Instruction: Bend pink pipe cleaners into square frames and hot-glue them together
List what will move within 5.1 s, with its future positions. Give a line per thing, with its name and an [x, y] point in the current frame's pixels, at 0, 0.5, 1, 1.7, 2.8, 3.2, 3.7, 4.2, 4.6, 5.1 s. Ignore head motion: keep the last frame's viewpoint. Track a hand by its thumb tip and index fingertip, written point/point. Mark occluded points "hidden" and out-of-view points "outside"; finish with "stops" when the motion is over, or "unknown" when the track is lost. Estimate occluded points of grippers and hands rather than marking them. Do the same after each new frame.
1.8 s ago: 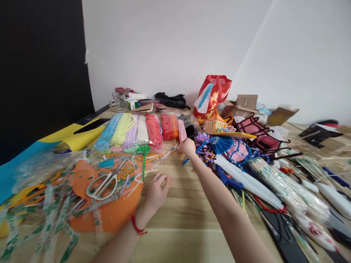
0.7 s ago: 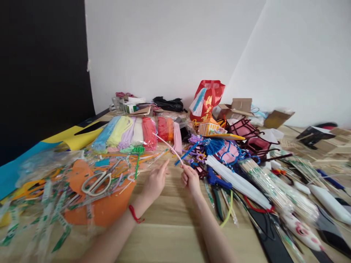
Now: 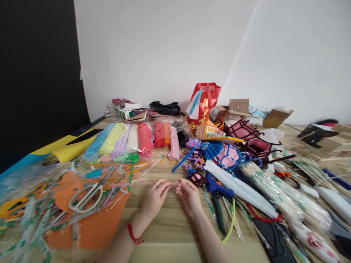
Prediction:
pink pipe cleaner: [174, 184] [141, 181] [141, 190] [139, 188] [125, 202] [137, 216] [164, 218] [170, 221] [167, 218] [168, 219]
left hand: [169, 186]/[173, 184] [173, 186]/[175, 183] [173, 185]/[173, 184] [174, 184]/[174, 185] [171, 188]/[172, 189] [170, 188]/[173, 188] [174, 188]/[173, 194] [173, 191]/[171, 195] [172, 190]/[171, 193] [171, 186]/[172, 188]
right hand: [182, 181]/[179, 181] [181, 183]/[178, 183] [177, 184]/[176, 184] [180, 185]/[177, 184] [175, 188]/[173, 191] [175, 188]/[172, 188] [176, 187]/[173, 187] [174, 189]/[171, 189] [176, 186]/[174, 185] [178, 185]/[176, 182]

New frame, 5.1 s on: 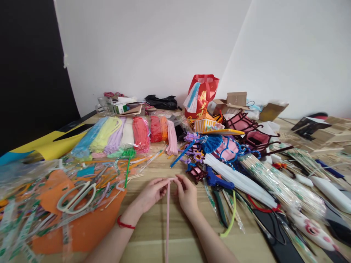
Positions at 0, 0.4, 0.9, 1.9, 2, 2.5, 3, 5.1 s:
pink pipe cleaner: [168, 215] [169, 214] [169, 182] [169, 181] [169, 180] [169, 178] [170, 180] [173, 177]
left hand: [170, 182]/[171, 183] [168, 178]/[168, 184] [168, 179]/[168, 183] [169, 179]/[169, 184] [169, 179]/[169, 185] [170, 180]/[169, 187] [170, 181]/[172, 187] [160, 167]/[159, 171]
right hand: [177, 180]/[175, 177] [166, 188]/[165, 192] [168, 185]/[167, 185] [171, 186]/[168, 186] [171, 186]/[168, 187] [172, 187]/[169, 190] [171, 188]/[169, 192] unknown

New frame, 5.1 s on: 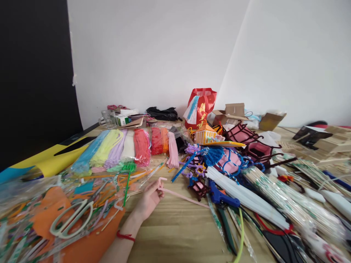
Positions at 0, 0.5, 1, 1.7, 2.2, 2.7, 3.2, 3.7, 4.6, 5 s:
pink pipe cleaner: [175, 194] [178, 196] [182, 168] [181, 159] [180, 151] [180, 151] [181, 153] [179, 152] stops
left hand: [161, 184]/[160, 187] [163, 186]/[162, 189] [170, 165]/[167, 155] [170, 162]/[170, 153] [169, 165]/[170, 162] stops

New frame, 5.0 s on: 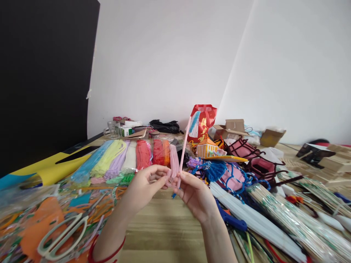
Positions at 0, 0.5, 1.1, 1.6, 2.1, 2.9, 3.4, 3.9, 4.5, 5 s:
pink pipe cleaner: [182, 164] [174, 167] [183, 192] [187, 195] [174, 178] [175, 175] [176, 173] [175, 174] [170, 178] [168, 177]
left hand: [172, 177]/[172, 173] [169, 177]/[181, 173] [172, 180]/[180, 180] [176, 181]/[179, 183] [172, 178]/[173, 180] [172, 176]/[173, 179] [174, 174]/[174, 178] [170, 173]/[172, 174] [172, 171]/[172, 171] [170, 172]/[170, 172]
right hand: [181, 175]/[177, 175] [179, 179]/[176, 184] [180, 183]/[182, 188] [181, 182]/[182, 186] [177, 179]/[173, 178] [179, 177]/[175, 175] [180, 177]/[175, 173] [180, 172]/[176, 169] [181, 175]/[180, 175] [178, 176]/[177, 175]

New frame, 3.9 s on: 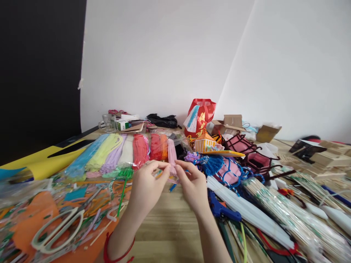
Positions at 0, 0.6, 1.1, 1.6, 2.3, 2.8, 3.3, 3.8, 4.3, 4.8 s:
pink pipe cleaner: [173, 169] [168, 172] [166, 172] [166, 173] [167, 172] [166, 169] [167, 168] [167, 169] [166, 172] [167, 173]
right hand: [178, 167]/[174, 163] [179, 170]/[179, 169] [176, 171]/[175, 169] [177, 170]/[175, 169] [176, 169]/[176, 168] [173, 170]/[171, 168] [172, 171]/[170, 175] [171, 173]/[170, 175] [167, 176]/[164, 177] [164, 176]/[162, 179]

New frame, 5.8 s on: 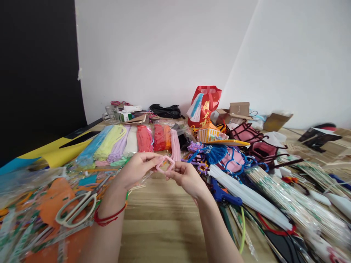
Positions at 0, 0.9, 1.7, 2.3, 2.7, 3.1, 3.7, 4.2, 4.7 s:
pink pipe cleaner: [166, 165] [167, 165] [163, 172] [163, 173] [165, 169] stops
left hand: [166, 159]/[169, 162] [166, 161]/[166, 163] [168, 163]/[169, 167] [170, 164]/[171, 169] unknown
right hand: [163, 172]/[167, 178] [168, 171]/[173, 175] [165, 179]/[166, 178] [167, 178]/[169, 182] [168, 177]/[171, 181] [167, 178]/[169, 180] [166, 180]/[168, 178] [167, 179]/[169, 178] [167, 173]/[170, 179]

